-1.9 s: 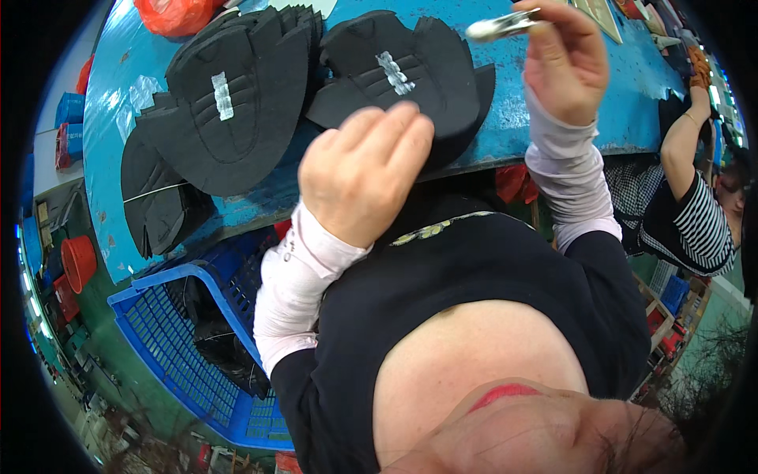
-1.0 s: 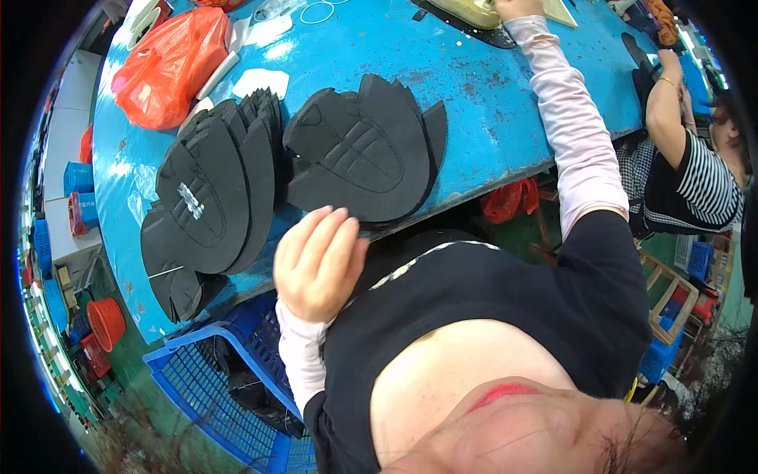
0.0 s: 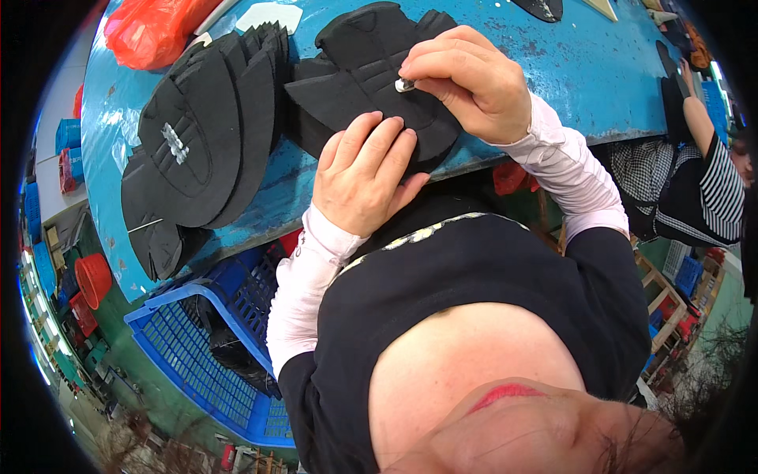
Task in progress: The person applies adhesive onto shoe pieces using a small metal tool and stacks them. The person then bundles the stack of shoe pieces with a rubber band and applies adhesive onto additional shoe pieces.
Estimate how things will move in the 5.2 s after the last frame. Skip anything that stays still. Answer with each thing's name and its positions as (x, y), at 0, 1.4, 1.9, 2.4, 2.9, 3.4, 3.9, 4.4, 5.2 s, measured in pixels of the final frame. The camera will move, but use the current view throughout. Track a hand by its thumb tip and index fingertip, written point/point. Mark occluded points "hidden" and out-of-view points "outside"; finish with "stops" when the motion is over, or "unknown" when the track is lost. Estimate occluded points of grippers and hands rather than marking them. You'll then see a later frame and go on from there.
small metal clip tool with white swab tip: (406, 83) (478, 22) (420, 64) (396, 70) (383, 48) (403, 80) (386, 57) (533, 16) (441, 49)
black fabric shoe upper: (379, 78) (392, 70) (203, 126) stops
black fabric shoe upper: hidden hidden (379, 79) (379, 79) (379, 79) (379, 79) (379, 79) (386, 65) (208, 199)
left hand: (417, 174)/(409, 131) (391, 138)/(397, 116) (194, 239)/(188, 186) (390, 162)/(400, 139) (400, 166)/(400, 142) (404, 159)/(407, 134) (406, 161)/(409, 137) (364, 125)/(376, 106) (150, 274)/(128, 274)
right hand: (419, 81)/(409, 72) (501, 32)/(506, 8) (442, 61)/(427, 45) (401, 64)/(388, 56) (393, 43)/(383, 33) (421, 90)/(406, 86) (404, 53)/(388, 45) (563, 20)/(567, 5) (450, 34)/(445, 19)

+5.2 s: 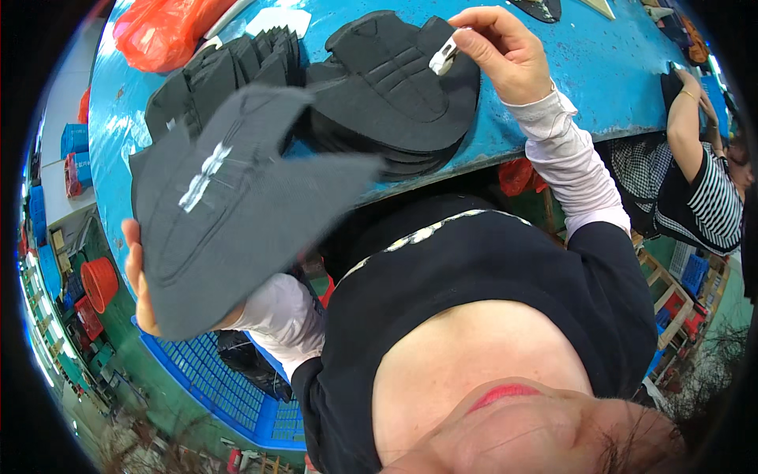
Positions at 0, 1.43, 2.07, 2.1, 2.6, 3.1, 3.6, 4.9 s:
small metal clip tool with white swab tip: (447, 53) (420, 84) (393, 69) (391, 66) (396, 76) (418, 70) (406, 75) (387, 62)
black fabric shoe upper: (225, 196) (212, 144) stops
left hand: (165, 269)/(141, 269) (405, 165)/(402, 142) stops
right hand: (455, 39)/(449, 24) (433, 79)/(423, 68) (409, 65)/(395, 58) (409, 62)/(395, 54) (421, 81)/(405, 75) (441, 68)/(433, 63) (425, 72)/(418, 67) (410, 63)/(398, 59)

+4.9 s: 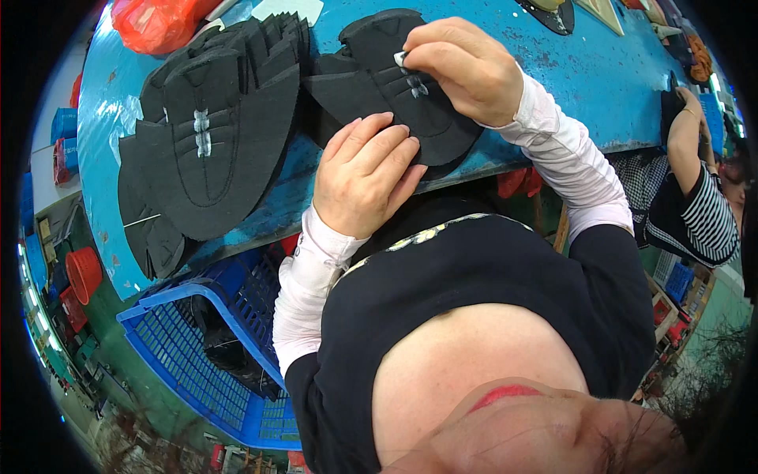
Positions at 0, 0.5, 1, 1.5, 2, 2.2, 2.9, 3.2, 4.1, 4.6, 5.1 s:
small metal clip tool with white swab tip: (403, 58) (552, 11) hidden hidden hidden (542, 7) (419, 88) (410, 59) (515, 32) (448, 61) (420, 84)
black fabric shoe upper: (396, 82) (413, 66) (207, 98) (208, 117) (208, 117) (208, 117) (208, 117) (208, 117) (208, 117) hidden hidden
black fabric shoe upper: hidden hidden (398, 77) (398, 77) (398, 77) (398, 77) (398, 77) (398, 77) (407, 67) (193, 126) (195, 130)
left hand: (409, 166)/(414, 142) (404, 123)/(428, 109) (187, 179)/(186, 164) (344, 188)/(374, 162) (410, 163)/(415, 138) (403, 155)/(409, 141) (404, 163)/(426, 134) (405, 163)/(428, 135) (398, 116)/(421, 99) (193, 219)/(196, 181) (409, 161)/(419, 136)
right hand: (425, 61)/(416, 56) (581, 5)/outside outside outside outside (563, 6)/outside (431, 91)/(424, 76) (421, 61)/(416, 44) (549, 45)/(556, 20) (475, 55)/(467, 33) (432, 81)/(422, 68)

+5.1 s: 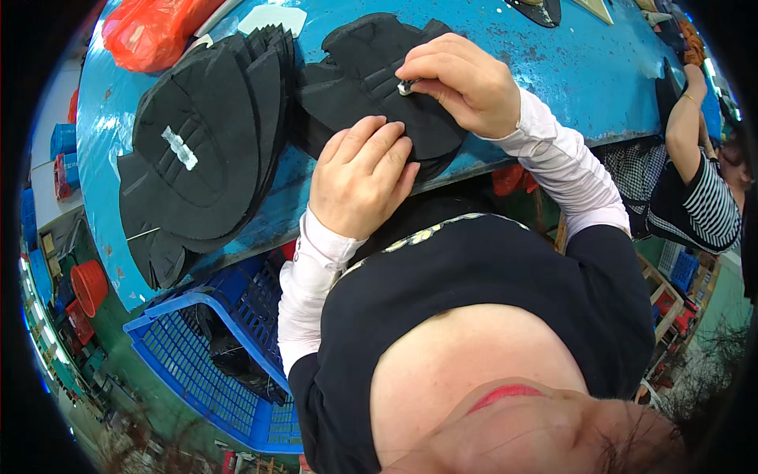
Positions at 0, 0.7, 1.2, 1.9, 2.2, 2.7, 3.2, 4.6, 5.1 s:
small metal clip tool with white swab tip: (406, 87) (392, 65) (408, 52) (496, 28) (488, 32) (478, 37) (469, 42) (420, 88) (602, 22)
black fabric shoe upper: (384, 83) (384, 83) (384, 83) (399, 75) (180, 46) (177, 143) stops
black fabric shoe upper: hidden hidden hidden hidden (388, 80) (388, 80) (388, 80) (388, 80) (368, 24)
left hand: (401, 163)/(409, 139) (409, 159)/(408, 140) (395, 153)/(414, 135) (403, 145)/(417, 127) (168, 182)/(167, 149) (179, 237)/(184, 203) (413, 160)/(411, 141) (418, 164)/(418, 141) (284, 25)/outside
right hand: (419, 83)/(406, 71) (409, 68)/(400, 57) (427, 55)/(422, 41) (527, 30)/(532, 10) outside outside (490, 43)/(487, 21) (436, 92)/(431, 77) (637, 49)/(642, 28)

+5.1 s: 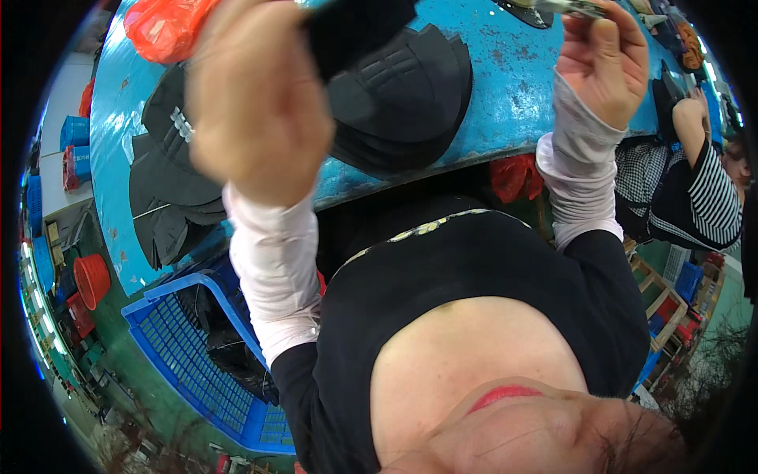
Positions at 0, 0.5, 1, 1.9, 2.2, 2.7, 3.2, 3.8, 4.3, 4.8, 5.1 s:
small metal clip tool with white swab tip: (571, 7) (410, 72) (387, 71) (421, 64) (392, 49) (438, 35) (499, 5) outside (414, 64) (399, 95) (387, 66)
black fabric shoe upper: (355, 26) (193, 118) (193, 118) (193, 118) (193, 118) (193, 118) (193, 118) hidden hidden hidden hidden
black fabric shoe upper: (391, 85) (391, 85) (391, 85) (391, 85) (391, 85) (391, 85) (393, 79) (200, 109) stops
left hand: (280, 24)/outside (198, 205)/(197, 166) (389, 150)/(391, 131) (407, 154)/(407, 124) (411, 160)/(410, 128) (412, 148)/(411, 115) (386, 119)/(394, 106) (176, 187)/(176, 151) (408, 167)/(416, 138) stops
right hand: (606, 28)/(610, 8) (422, 66)/(411, 53) (394, 67)/(384, 57) (435, 63)/(429, 43) (405, 45)/(400, 30) (453, 35)/(446, 15) outside outside (425, 64)/(419, 48) (408, 97)/(399, 84) (394, 65)/(386, 54)

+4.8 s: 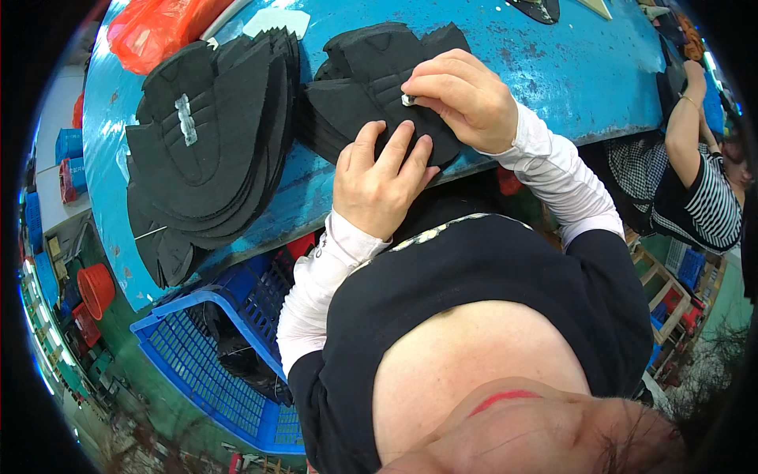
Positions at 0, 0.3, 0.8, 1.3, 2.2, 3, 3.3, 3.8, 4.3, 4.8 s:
small metal clip tool with white swab tip: (410, 98) (396, 66) (415, 97) outside (170, 113) outside (232, 69) (171, 113) (166, 95) (165, 122)
black fabric shoe upper: (388, 89) (388, 89) (388, 89) (278, 64) (196, 143) stops
left hand: (419, 168)/(426, 141) (420, 170)/(426, 141) (418, 164)/(426, 139) (172, 176)/(173, 86) (257, 214)/(229, 179) (280, 227)/(253, 179) (386, 174)/(372, 144) (405, 183)/(393, 156) (404, 183)/(391, 156) (315, 176)/(285, 169)
right hand: (419, 100)/(410, 87) (404, 65)/(396, 54) (430, 102)/(420, 91) (612, 19)/(611, 5) (185, 99)/(158, 94) outside (252, 55)/(238, 29) (183, 102)/(159, 95) (182, 81)/(157, 73) (173, 109)/(149, 112)

